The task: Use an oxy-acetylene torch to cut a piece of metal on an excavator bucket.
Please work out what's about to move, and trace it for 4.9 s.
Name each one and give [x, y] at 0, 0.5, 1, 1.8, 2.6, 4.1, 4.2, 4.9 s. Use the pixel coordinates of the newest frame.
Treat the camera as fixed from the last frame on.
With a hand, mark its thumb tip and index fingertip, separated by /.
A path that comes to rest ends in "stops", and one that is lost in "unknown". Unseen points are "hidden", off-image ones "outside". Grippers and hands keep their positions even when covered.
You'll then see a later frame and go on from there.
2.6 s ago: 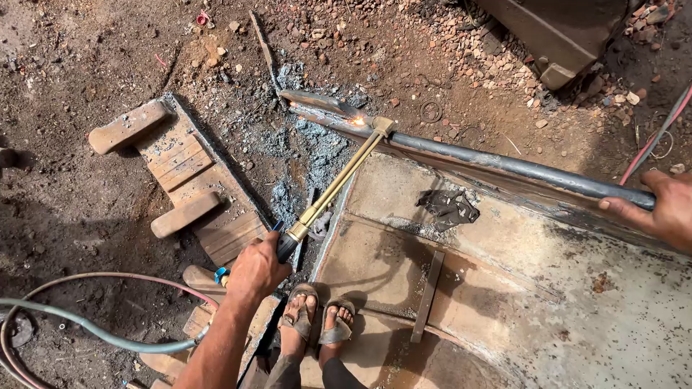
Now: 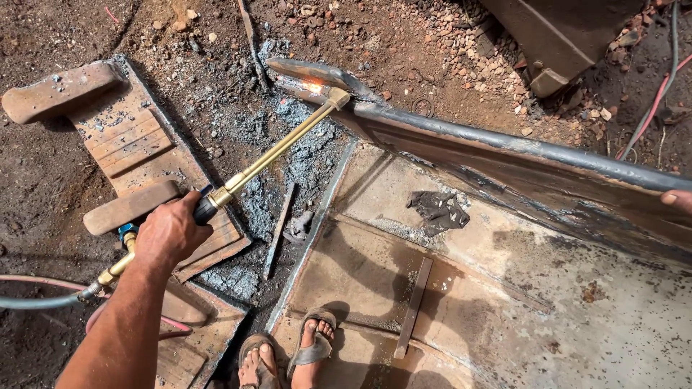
brass cutting torch: [225, 193] [224, 194] [224, 197] [229, 226] [234, 228] [253, 227] [261, 231] [294, 255]
left hand: [205, 231]/[199, 202] [204, 231]/[198, 204] [198, 239]/[193, 214] [213, 242]/[211, 225] [217, 248]/[216, 231] [243, 253]/[233, 224] [252, 257]/[241, 228] [285, 265]/[284, 263]

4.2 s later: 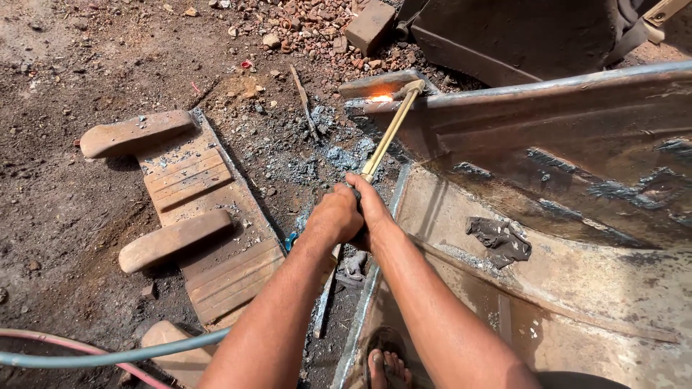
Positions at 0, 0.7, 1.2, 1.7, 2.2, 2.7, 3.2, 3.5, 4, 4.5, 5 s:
brass cutting torch: [365, 176] [402, 200] [395, 198] [394, 193] [390, 190] [389, 189] [390, 189] stops
left hand: [352, 213]/[335, 190] [395, 207]/[389, 215] [404, 213]/[383, 204] [402, 214]/[384, 208] [402, 214]/[381, 204] stops
right hand: [350, 173]/[329, 196] [396, 203]/[380, 216] [382, 216]/[371, 220] [382, 222]/[370, 224] [378, 218]/[367, 221] stops

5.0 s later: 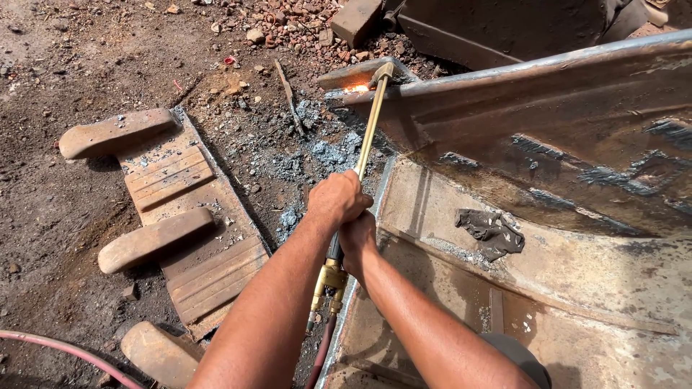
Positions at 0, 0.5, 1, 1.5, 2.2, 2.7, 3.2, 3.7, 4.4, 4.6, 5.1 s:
left hand: [373, 202]/[348, 193] [373, 202]/[349, 192] [368, 194]/[345, 191] [354, 189]/[338, 198] [350, 189]/[335, 197] [350, 187]/[335, 196] [362, 192]/[337, 191] [368, 196]/[343, 190] stops
right hand: [343, 206]/[336, 216] [343, 204]/[337, 216] [340, 210]/[334, 216] [329, 209]/[330, 216] [326, 208]/[327, 212] [325, 209]/[327, 211] [335, 206]/[326, 215] [342, 206]/[330, 211] stops

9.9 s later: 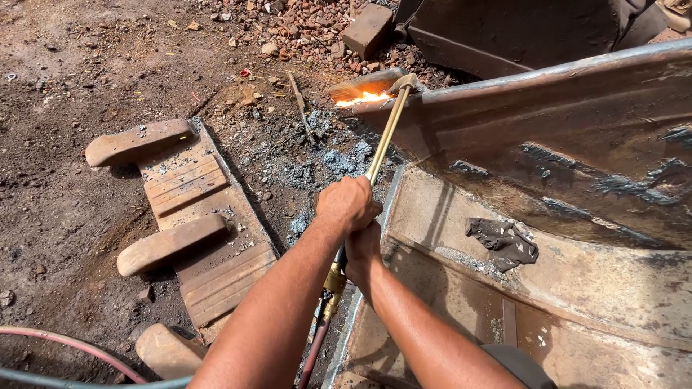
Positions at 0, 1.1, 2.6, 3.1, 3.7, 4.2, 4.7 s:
left hand: [380, 211]/[357, 197] [377, 211]/[354, 197] [376, 208]/[351, 194] [376, 208]/[352, 193] [376, 206]/[352, 194] [377, 208]/[354, 195] [360, 195]/[351, 195]

